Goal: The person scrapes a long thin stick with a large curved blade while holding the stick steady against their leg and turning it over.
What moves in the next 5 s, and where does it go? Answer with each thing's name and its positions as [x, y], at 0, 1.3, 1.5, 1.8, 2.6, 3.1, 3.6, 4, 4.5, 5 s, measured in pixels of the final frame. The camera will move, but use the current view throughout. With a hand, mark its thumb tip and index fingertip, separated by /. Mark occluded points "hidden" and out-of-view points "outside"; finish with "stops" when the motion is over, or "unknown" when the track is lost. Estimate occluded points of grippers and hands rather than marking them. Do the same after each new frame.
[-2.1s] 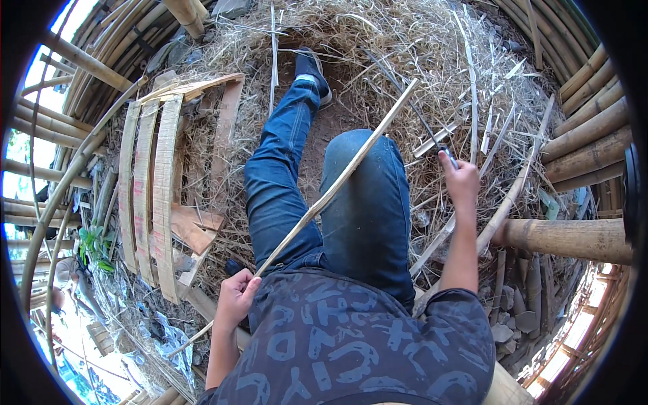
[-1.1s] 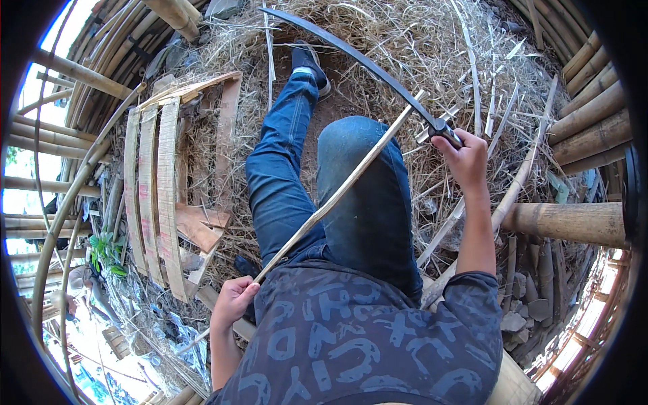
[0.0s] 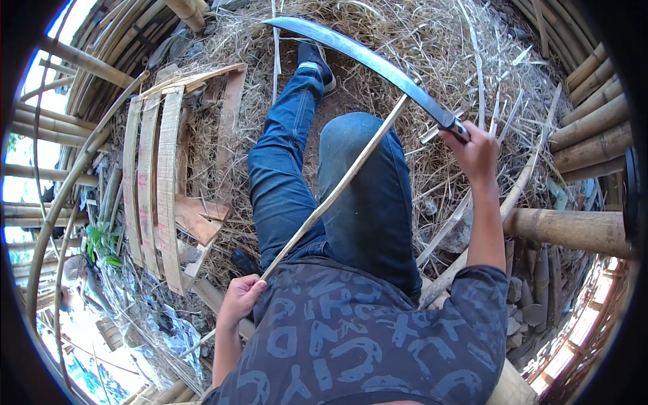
long thin bamboo stick: [318, 213] [314, 195] [315, 195] [318, 195] [321, 194] [319, 194] [318, 192] [315, 194] [311, 199] [306, 207]
large curved machete: [377, 63] [313, 102] [316, 99] [318, 100] [325, 91] [325, 98] [325, 105] [325, 104] [327, 101] [331, 98]
left hand: [265, 281]/[260, 294] [272, 264]/[269, 278] [270, 262]/[268, 277] [274, 260]/[268, 278] [277, 250]/[273, 267] [270, 252]/[266, 266] [266, 251]/[262, 265] [264, 254]/[257, 269] [262, 261]/[256, 275] [255, 271]/[250, 285]
right hand: [437, 134]/[458, 139] [382, 170]/[407, 173] [384, 171]/[411, 174] [385, 172]/[409, 173] [392, 172]/[413, 172] [393, 171]/[419, 174] [392, 172]/[418, 169] [392, 170]/[418, 171] stops

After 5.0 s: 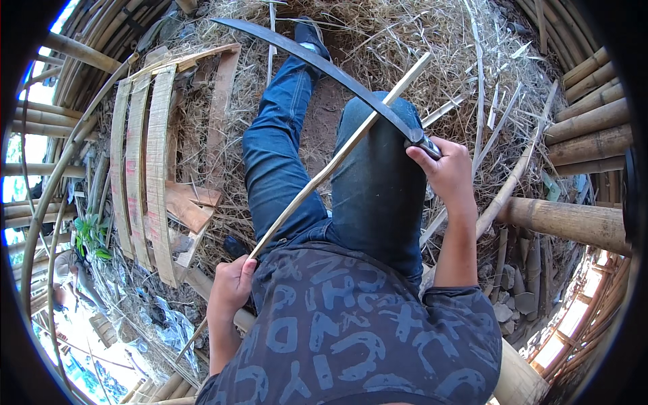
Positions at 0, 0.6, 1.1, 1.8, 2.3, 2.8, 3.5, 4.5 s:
long thin bamboo stick: [308, 189] [309, 191] [329, 173] [319, 192] [327, 175] [313, 210] [287, 207] [331, 194]
large curved machete: [340, 76] [354, 66] [355, 66] [361, 65] [334, 83] [337, 86] [369, 58] [345, 80]
left hand: [254, 258]/[248, 274] [248, 263]/[245, 277] [273, 239]/[269, 256] [255, 271]/[254, 282] [278, 242]/[274, 256] [259, 286]/[259, 295] [240, 285]/[240, 299] [276, 267]/[271, 283]
right hand: [403, 150]/[428, 160] [412, 147]/[432, 161] [416, 151]/[435, 164] [421, 149]/[439, 157] [411, 151]/[433, 154] [412, 151]/[435, 155] [418, 140]/[436, 157] [415, 149]/[438, 154]

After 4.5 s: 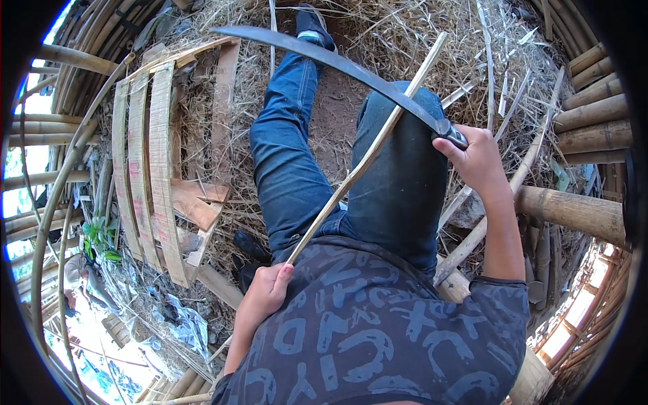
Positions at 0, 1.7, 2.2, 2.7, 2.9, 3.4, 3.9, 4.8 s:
long thin bamboo stick: [343, 188] [311, 205] [334, 189] [331, 194] [329, 198] [322, 202] [321, 200] [336, 160]
large curved machete: [354, 70] [380, 56] [352, 61] [355, 68] [356, 71] [384, 47] [371, 58] [450, 43]
left hand: [289, 266]/[284, 282] [260, 292]/[260, 305] [278, 269]/[275, 281] [276, 278]/[277, 283] [274, 284]/[276, 288] [269, 286]/[270, 295] [273, 284]/[273, 291] [285, 242]/[283, 256]
right hand: [430, 142]/[452, 146] [447, 128]/[466, 138] [432, 136]/[449, 145] unknown

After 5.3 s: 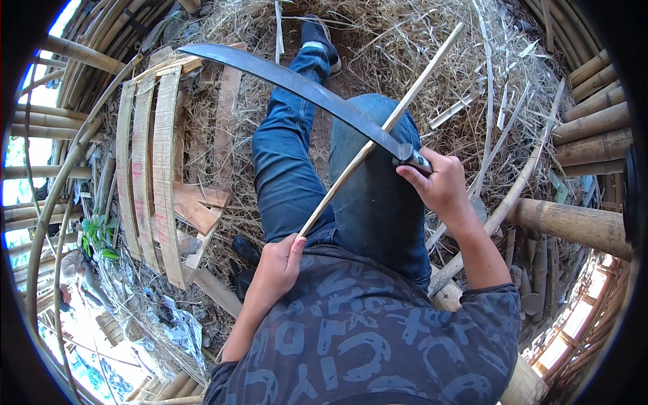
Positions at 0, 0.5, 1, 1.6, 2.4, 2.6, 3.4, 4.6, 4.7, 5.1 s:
long thin bamboo stick: [350, 169] [335, 189] [318, 212] [301, 223] [303, 222] [309, 223] [309, 212] [317, 170] [324, 181] [323, 183]
large curved machete: [318, 94] [326, 84] [324, 86] [314, 101] [309, 122] [333, 92] [315, 137] [445, 51] [439, 55] [340, 83]
left hand: [302, 238]/[298, 251] [284, 261]/[277, 274] [265, 285]/[258, 297] [244, 295]/[238, 306] [250, 293]/[245, 303] [256, 292]/[251, 302] [256, 284]/[252, 294] [268, 251]/[264, 257] [271, 251]/[267, 257] [260, 258]/[254, 264]
right hand: [396, 170]/[418, 169] [399, 164]/[421, 162] [400, 164]/[420, 162] [396, 170]/[424, 168] [395, 175]/[431, 169] [407, 163]/[444, 164] [404, 174]/[434, 162] [448, 131]/[440, 154] [446, 135]/[443, 157] [414, 154]/[440, 158]

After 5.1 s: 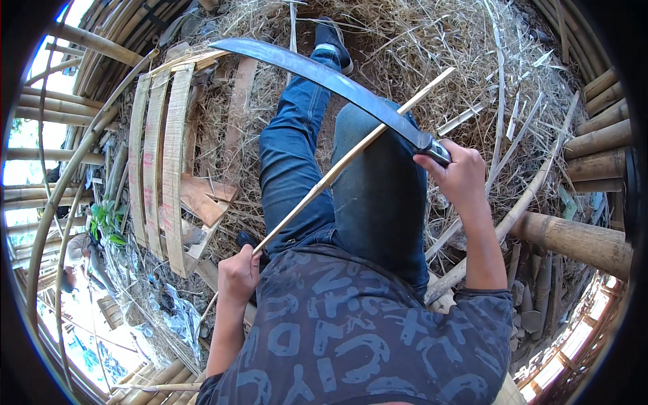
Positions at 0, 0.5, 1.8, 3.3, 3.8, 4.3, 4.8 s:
long thin bamboo stick: [324, 183] [282, 182] [352, 154] [361, 157] [339, 184] [337, 171] [355, 155]
large curved machete: [342, 85] [517, 110] [330, 76] [375, 64] [381, 58] [388, 59] [389, 59]
left hand: [257, 252]/[251, 258] [229, 266]/[227, 273] [301, 217]/[294, 233] [300, 224]/[290, 232] [276, 257]/[268, 265] [276, 235]/[267, 243] [286, 220]/[276, 230]
right hand: [413, 159]/[441, 164] [513, 124]/[518, 147] [392, 166]/[417, 172] [424, 158]/[441, 174] [426, 155]/[438, 170] [431, 153]/[446, 176] [433, 154]/[445, 174]

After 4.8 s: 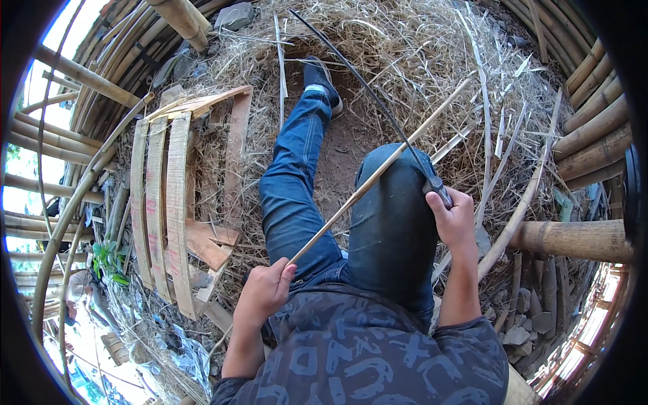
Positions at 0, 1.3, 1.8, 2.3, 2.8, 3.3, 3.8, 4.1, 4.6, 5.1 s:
long thin bamboo stick: [353, 199] [366, 191] [359, 196] [324, 229] [341, 214] [341, 223] [355, 205] [352, 206] [339, 227] [344, 217]
large curved machete: [379, 104] [378, 107] [345, 131] [361, 120] [333, 140] [350, 119] [341, 133] [346, 137] [351, 124] [350, 129]
left hand: [293, 265]/[284, 275] [315, 252]/[307, 260] [310, 261]/[299, 269] [270, 302]/[266, 307] [293, 282]/[287, 288] [293, 291]/[288, 298] [310, 271]/[301, 277] [301, 278]/[293, 285] [293, 297]/[286, 303] [304, 271]/[295, 279]
right hand: [425, 192]/[439, 208] [424, 194]/[438, 209] [409, 203]/[435, 208] [420, 190]/[444, 203] [402, 205]/[428, 205] [409, 200]/[432, 202] [407, 200]/[429, 200] [408, 203]/[430, 203] [411, 198]/[432, 202] [413, 201]/[436, 204]

